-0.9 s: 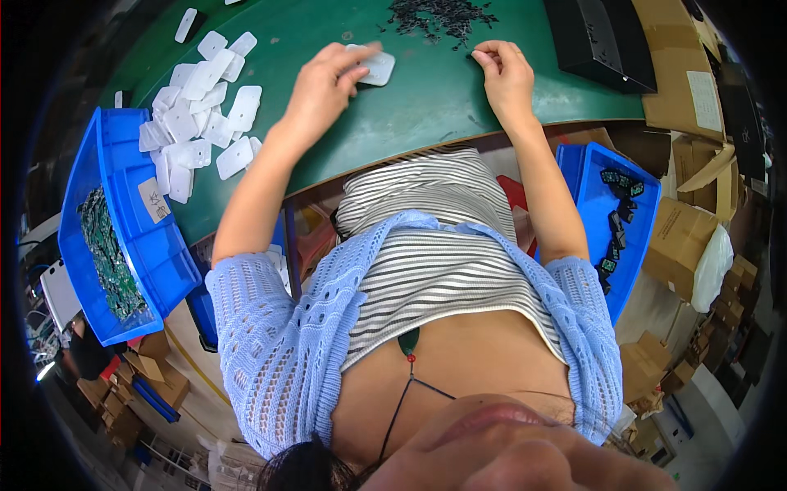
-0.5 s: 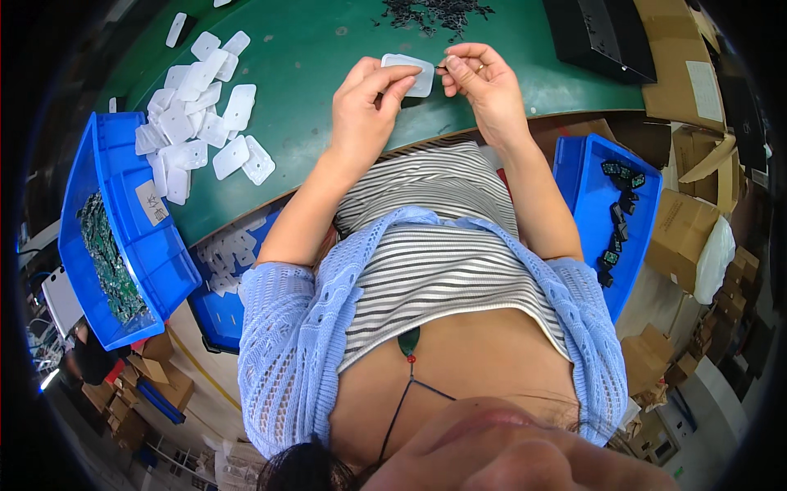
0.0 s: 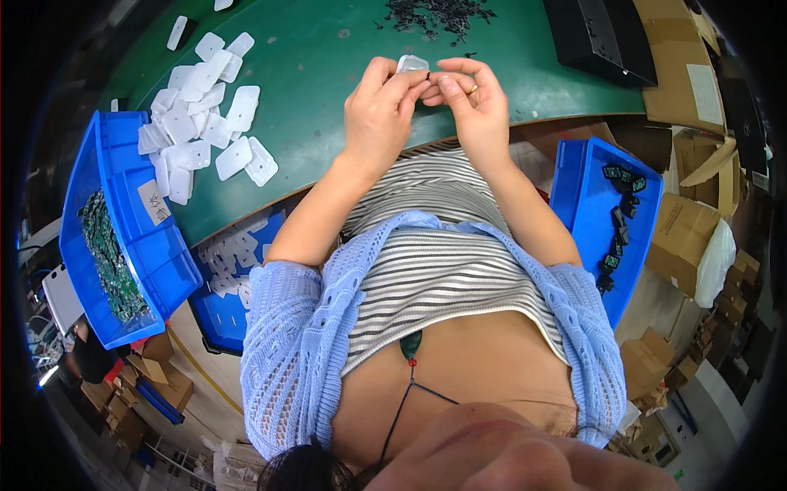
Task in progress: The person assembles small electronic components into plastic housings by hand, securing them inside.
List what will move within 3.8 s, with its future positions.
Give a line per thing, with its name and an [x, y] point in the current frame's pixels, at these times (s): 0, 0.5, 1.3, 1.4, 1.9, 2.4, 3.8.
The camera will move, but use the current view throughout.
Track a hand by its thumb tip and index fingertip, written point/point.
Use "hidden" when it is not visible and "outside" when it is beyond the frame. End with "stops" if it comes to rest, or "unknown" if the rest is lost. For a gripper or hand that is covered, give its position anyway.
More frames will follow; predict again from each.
white plastic housing cover: [412, 68] [413, 85] [421, 90] [424, 92] [425, 88] [422, 98] [297, 70]
small black component: [429, 75] [426, 83] [421, 94] [421, 93] [421, 94] hidden hidden
left hand: [426, 82]/[425, 71] [419, 92]/[423, 84] [412, 95]/[408, 69] [412, 97]/[412, 81] [417, 101]/[418, 94] [409, 102]/[411, 98] [312, 57]/[287, 50]
right hand: [439, 76]/[439, 64] [436, 88]/[439, 84] [431, 100]/[438, 97] [430, 98]/[436, 99] [430, 96]/[433, 96] [425, 103]/[437, 84] [544, 159]/[548, 161]

